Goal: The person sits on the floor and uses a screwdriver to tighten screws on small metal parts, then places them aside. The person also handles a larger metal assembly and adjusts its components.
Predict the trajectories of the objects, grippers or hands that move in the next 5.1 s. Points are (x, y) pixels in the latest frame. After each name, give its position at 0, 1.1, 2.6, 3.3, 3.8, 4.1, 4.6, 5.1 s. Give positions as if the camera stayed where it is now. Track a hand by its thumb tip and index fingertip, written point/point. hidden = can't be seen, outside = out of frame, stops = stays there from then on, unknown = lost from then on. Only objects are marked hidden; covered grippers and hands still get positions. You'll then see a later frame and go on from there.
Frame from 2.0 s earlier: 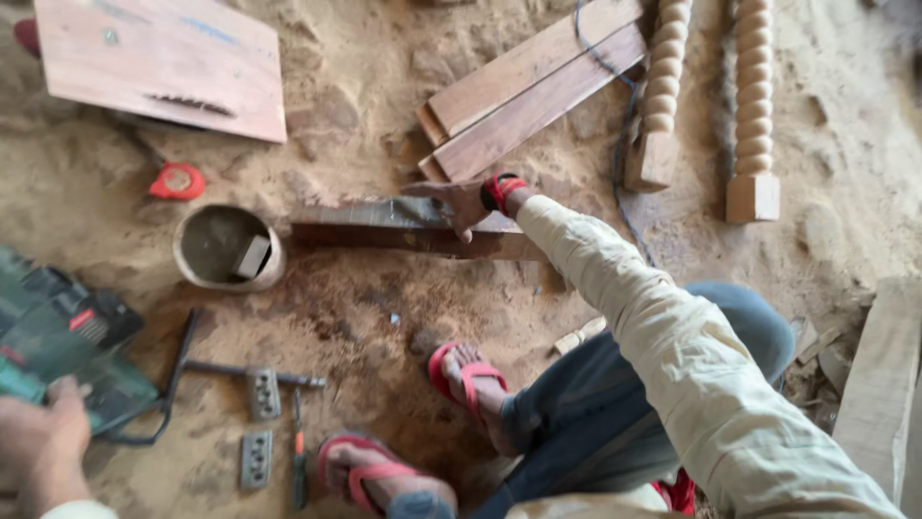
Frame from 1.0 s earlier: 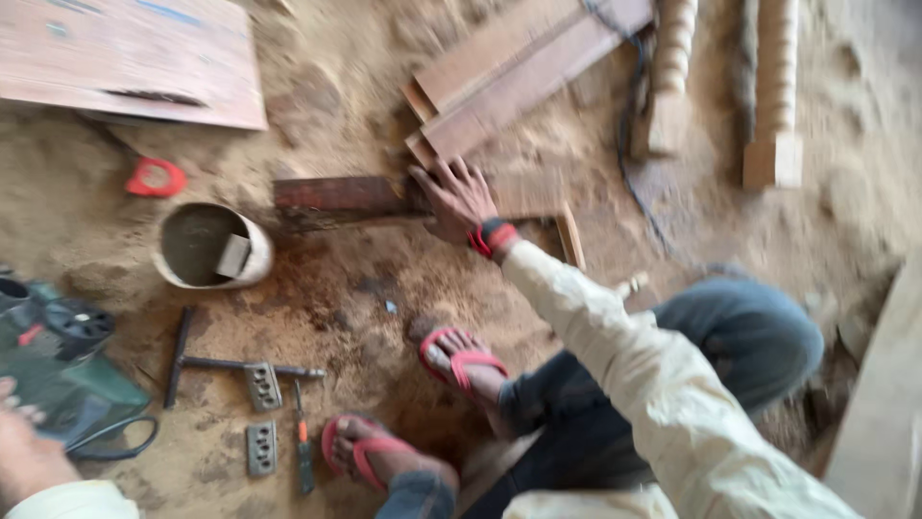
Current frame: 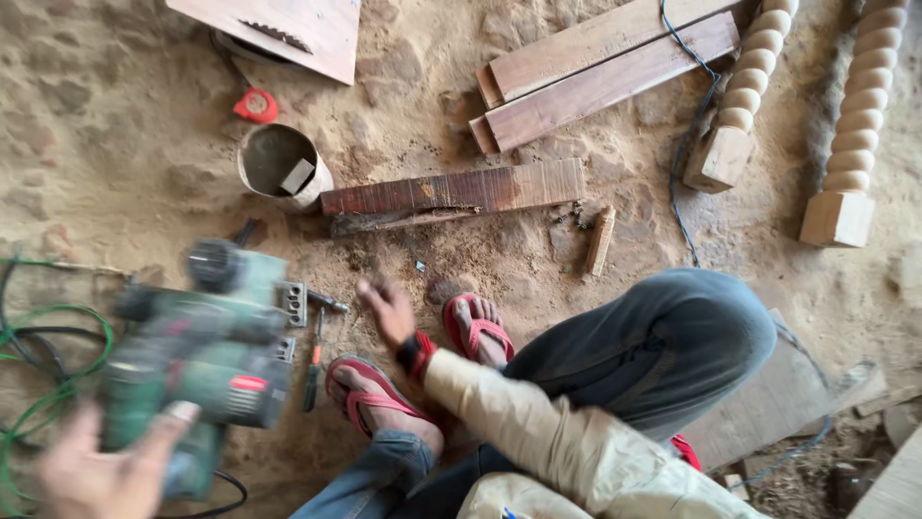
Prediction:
green electric hand planer: (194, 360) (459, 305) (448, 298) (443, 293) (449, 283) stops
perforated metal blade plate: (294, 303) (294, 303) (303, 292) (338, 228) (450, 247) (445, 248) stops
left hand: (181, 415)/(145, 390) (437, 335)/(385, 316) (289, 295)/(269, 282) (318, 238)/(303, 232) (426, 256)/(417, 250) (422, 256)/(409, 257) stops
right hand: (361, 279)/(364, 287) (518, 244)/(483, 250) (488, 239)/(487, 234) (478, 245)/(479, 235) (474, 238)/(471, 242) (468, 241)/(470, 245) (467, 251)/(469, 235) (464, 250)/(465, 234)

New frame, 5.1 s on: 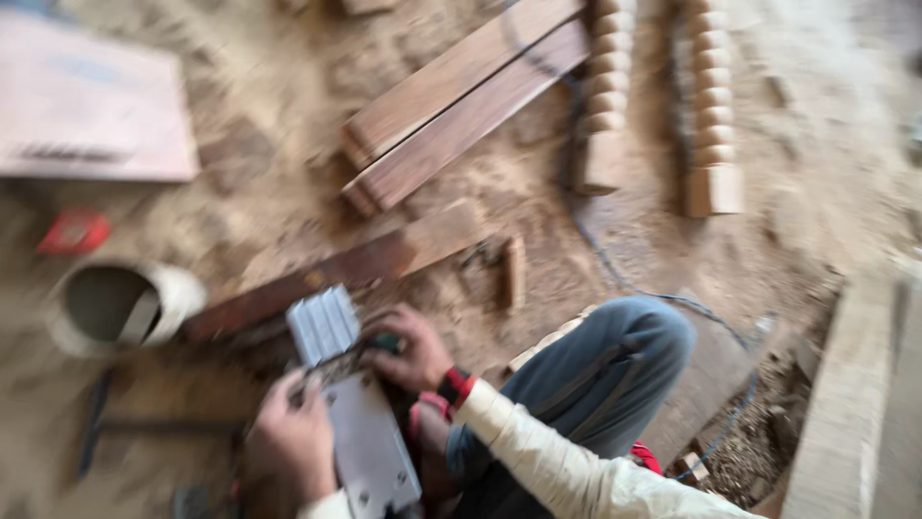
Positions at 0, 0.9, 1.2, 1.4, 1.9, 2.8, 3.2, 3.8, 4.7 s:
left hand: (316, 377)/(301, 370) (311, 374)/(305, 376) (309, 375)/(303, 375) (309, 372)/(300, 375) (314, 373)/(305, 375) (309, 374)/(302, 377) (309, 381)/(298, 382) (180, 440)/(178, 445) outside
right hand: (366, 359)/(364, 340) (372, 357)/(368, 346) (369, 361)/(363, 352) (371, 358)/(364, 349) (375, 356)/(366, 351) (374, 360)/(361, 353) (375, 363)/(358, 343) (483, 269)/(492, 246) (501, 245)/(503, 238)

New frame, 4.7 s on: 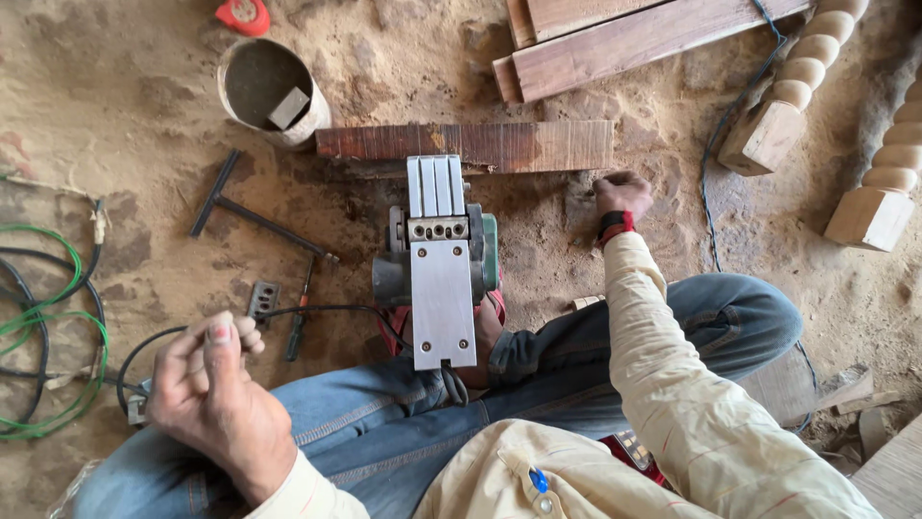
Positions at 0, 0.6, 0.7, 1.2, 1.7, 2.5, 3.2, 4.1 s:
small dark bolts: (598, 186) (553, 180) (501, 208) (435, 238) (446, 234) stops
left hand: (221, 323)/(222, 326) (315, 282)/(302, 266) (390, 271)/(377, 249) (403, 239)/(399, 228) (402, 239)/(396, 227) (404, 238)/(409, 222) (415, 236)/(405, 226) (411, 237)/(409, 222)
right hand: (603, 184)/(608, 178) (580, 172)/(571, 172) (517, 208)/(513, 193) (453, 235)/(442, 222) (454, 216)/(478, 195) (448, 230)/(478, 196) stops

